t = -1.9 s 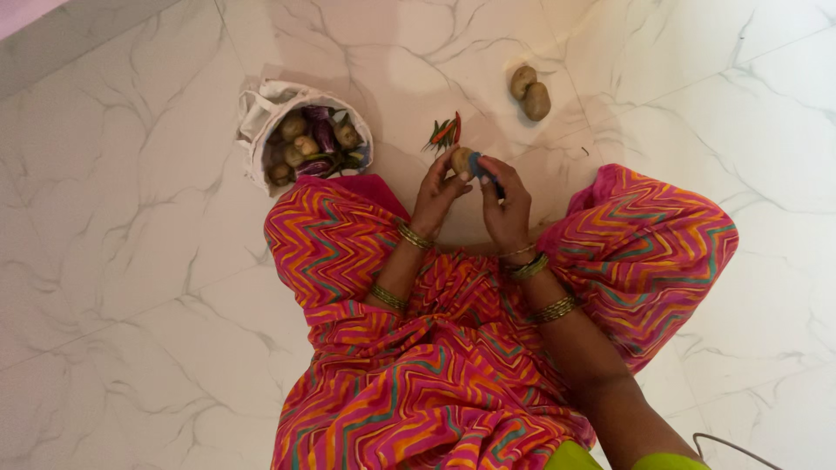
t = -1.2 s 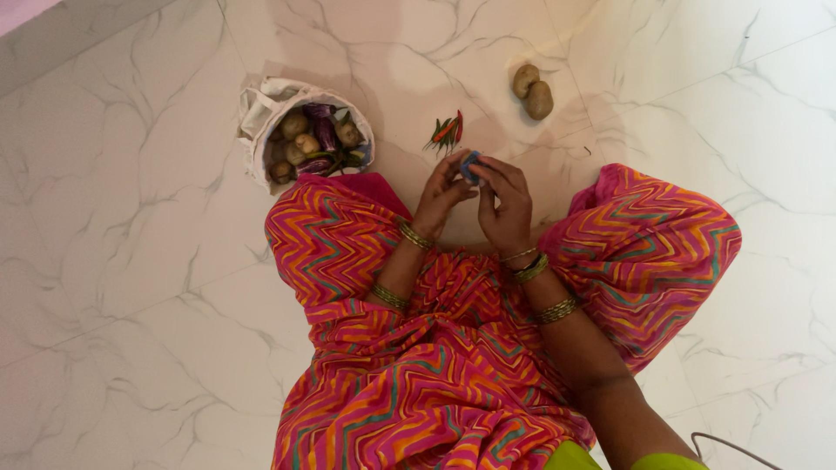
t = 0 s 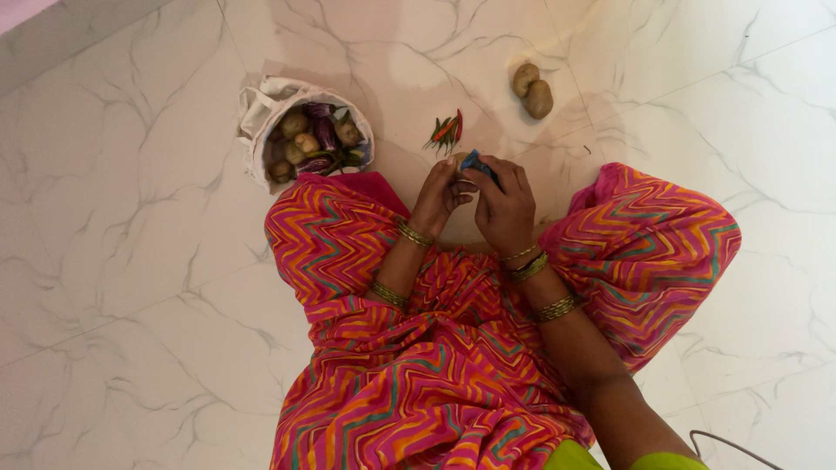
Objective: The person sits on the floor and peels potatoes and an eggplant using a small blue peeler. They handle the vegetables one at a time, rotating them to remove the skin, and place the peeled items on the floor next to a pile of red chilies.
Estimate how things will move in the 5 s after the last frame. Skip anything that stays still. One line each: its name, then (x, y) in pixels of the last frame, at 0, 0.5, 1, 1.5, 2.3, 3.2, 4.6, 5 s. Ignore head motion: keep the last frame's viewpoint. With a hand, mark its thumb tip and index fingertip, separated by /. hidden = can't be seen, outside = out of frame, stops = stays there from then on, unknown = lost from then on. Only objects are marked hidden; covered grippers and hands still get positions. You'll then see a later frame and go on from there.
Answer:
small blue peeler: (478, 166) (489, 167) (494, 172) (478, 170) (453, 176) (486, 171) (478, 176) (484, 173)
left hand: (447, 159)/(464, 163) (458, 166)/(471, 150) (454, 166)/(462, 154) (449, 161)/(472, 163) (434, 154)/(462, 155) (446, 159)/(469, 149) (449, 158)/(470, 148) (437, 155)/(460, 143)
right hand: (487, 189)/(470, 170) (494, 175)/(489, 161) (499, 168)/(492, 152) (485, 173)/(479, 156) (467, 190)/(454, 172) (481, 174)/(481, 159) stops

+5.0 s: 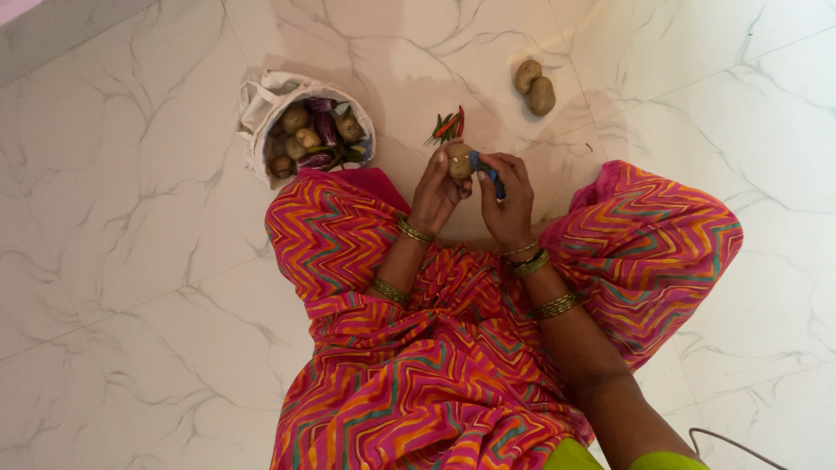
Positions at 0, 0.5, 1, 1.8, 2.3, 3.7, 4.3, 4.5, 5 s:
round brown potato: (458, 161) (467, 168) (456, 158) (457, 160) (474, 171) (468, 157) stops
left hand: (438, 153)/(461, 140) (451, 157)/(472, 146) (435, 151)/(456, 137) (438, 151)/(458, 138) (456, 161)/(476, 150) (453, 157)/(462, 141) (453, 159)/(469, 143) (451, 156)/(467, 139) (429, 150)/(467, 135)
right hand: (482, 172)/(482, 156) (483, 172)/(483, 155) (473, 180)/(475, 162) (475, 178)/(476, 159) (493, 167)/(493, 151) (482, 174)/(483, 152) (499, 164)/(494, 147) stops

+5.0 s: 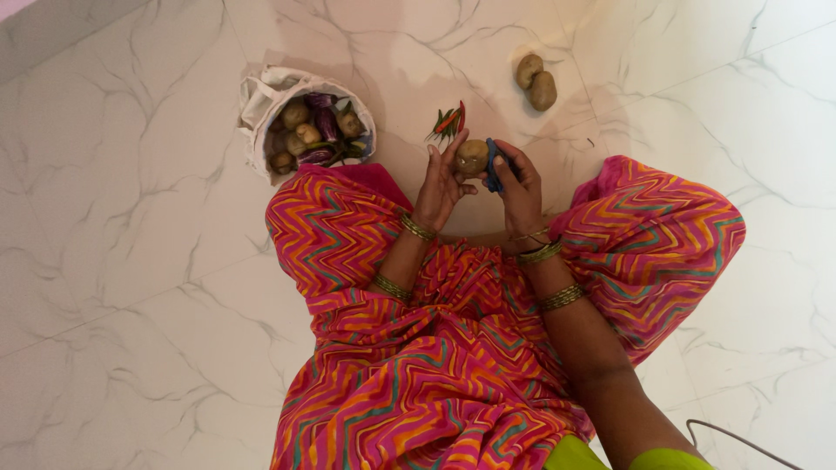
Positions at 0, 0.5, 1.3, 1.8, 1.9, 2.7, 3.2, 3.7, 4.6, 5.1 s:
left hand: (429, 147)/(466, 131) (459, 159)/(469, 133) (476, 174)/(469, 135) (478, 174)/(468, 135) (476, 173)/(466, 135) (480, 177)/(464, 133) (483, 173)/(462, 133) (487, 177)/(461, 149) (479, 172)/(476, 143) (469, 166)/(473, 143)

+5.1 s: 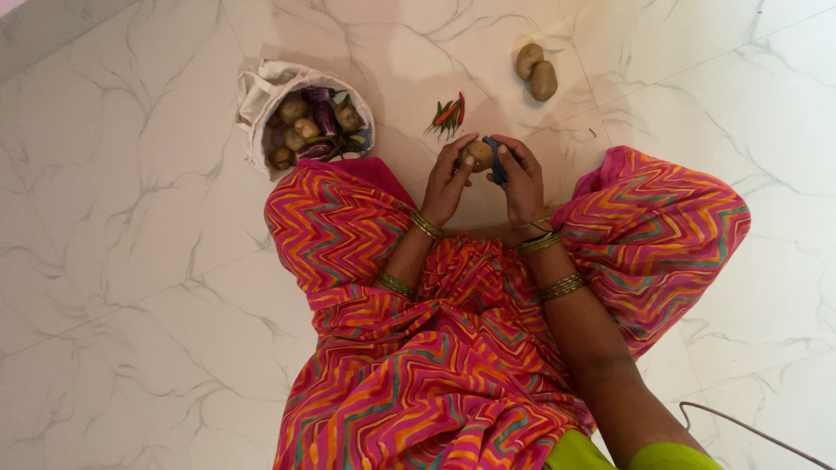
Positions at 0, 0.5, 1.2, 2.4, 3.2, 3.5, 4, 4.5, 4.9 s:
small blue peeler: (496, 161) (490, 162) (486, 157) (483, 164) (477, 166) (485, 160) (478, 161) (468, 164) (485, 160)
left hand: (470, 158)/(474, 135) (483, 170)/(461, 127) (484, 171)/(462, 138) (471, 172)/(461, 140) (481, 186)/(473, 148) (477, 183)/(472, 148) (476, 183)/(477, 151) (466, 172)/(469, 145) (464, 171)/(473, 150)
right hand: (503, 148)/(494, 139) (495, 152)/(486, 142) (487, 157)/(483, 143) (487, 171)/(483, 153) (485, 171)/(477, 153) (494, 161)/(485, 142) (490, 167)/(477, 147) (481, 174)/(468, 148) (492, 164)/(483, 144)

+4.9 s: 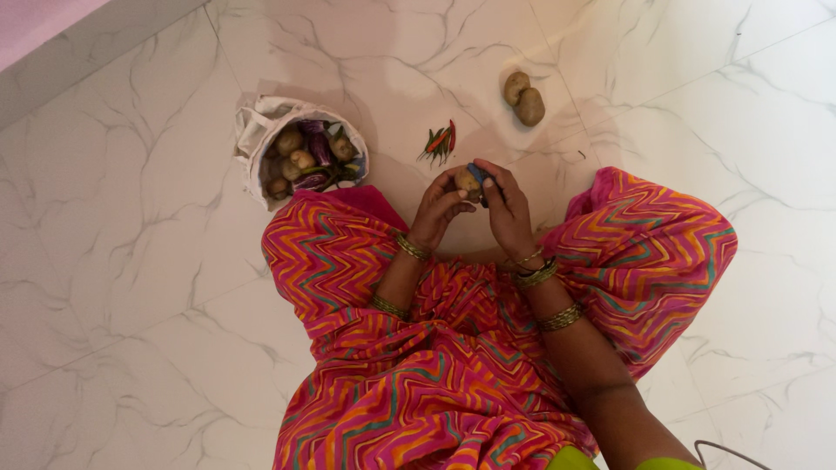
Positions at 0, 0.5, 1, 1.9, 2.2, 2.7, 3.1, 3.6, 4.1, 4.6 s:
round brown potato: (468, 183) (465, 175) (462, 169) (497, 102) stops
small blue peeler: (481, 179) (475, 193) (493, 179) (539, 159) (529, 160) (519, 165) (510, 167) (462, 188) (465, 178) (485, 177)
oval light brown potato: (342, 148) (342, 148) (342, 148) (342, 148) (356, 147) (379, 145) (397, 144) (443, 169) (449, 172) (451, 175)
left hand: (461, 190)/(469, 169) (463, 187)/(472, 179) (474, 176)/(461, 162) (493, 110)/(468, 92) (374, 119)/(370, 113) (343, 148)/(334, 126) (409, 161)/(395, 130) (443, 175)/(448, 152) (443, 175)/(454, 154) (446, 178)/(455, 155)
right hand: (487, 182)/(478, 163) (470, 202)/(460, 166) (486, 182)/(487, 156) (527, 159)/(538, 135) (518, 159)/(526, 137) (507, 166)/(514, 144) (511, 163)/(514, 156) (462, 199)/(457, 178) (466, 191)/(466, 166) (480, 180)/(480, 158)

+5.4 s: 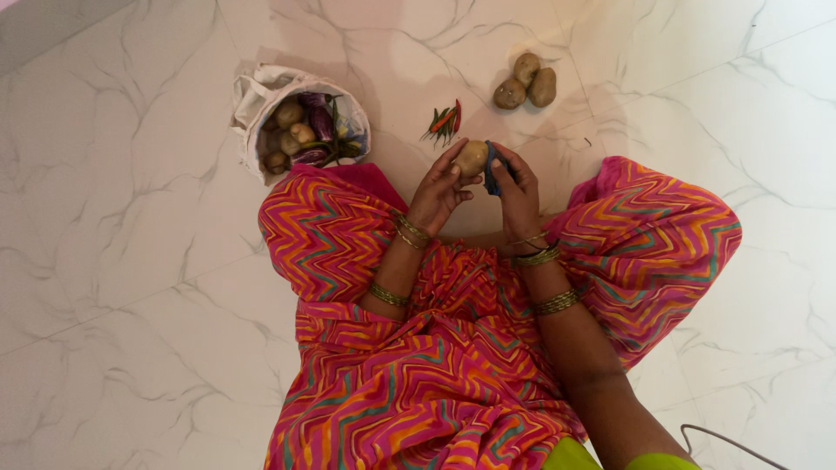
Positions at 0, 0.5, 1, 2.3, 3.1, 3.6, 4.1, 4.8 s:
left hand: (457, 167)/(465, 142) (468, 175)/(474, 146) (463, 173)/(472, 148) (467, 177)/(465, 145) (464, 175)/(465, 145) (470, 179)/(470, 153) (450, 159)/(467, 155) (459, 171)/(459, 147)
right hand: (496, 162)/(491, 145) (493, 167)/(495, 148) (496, 163)/(493, 146) (489, 165)/(485, 150) (492, 162)/(491, 143) (488, 164)/(482, 149) (478, 172)/(480, 158) (480, 170)/(475, 157)

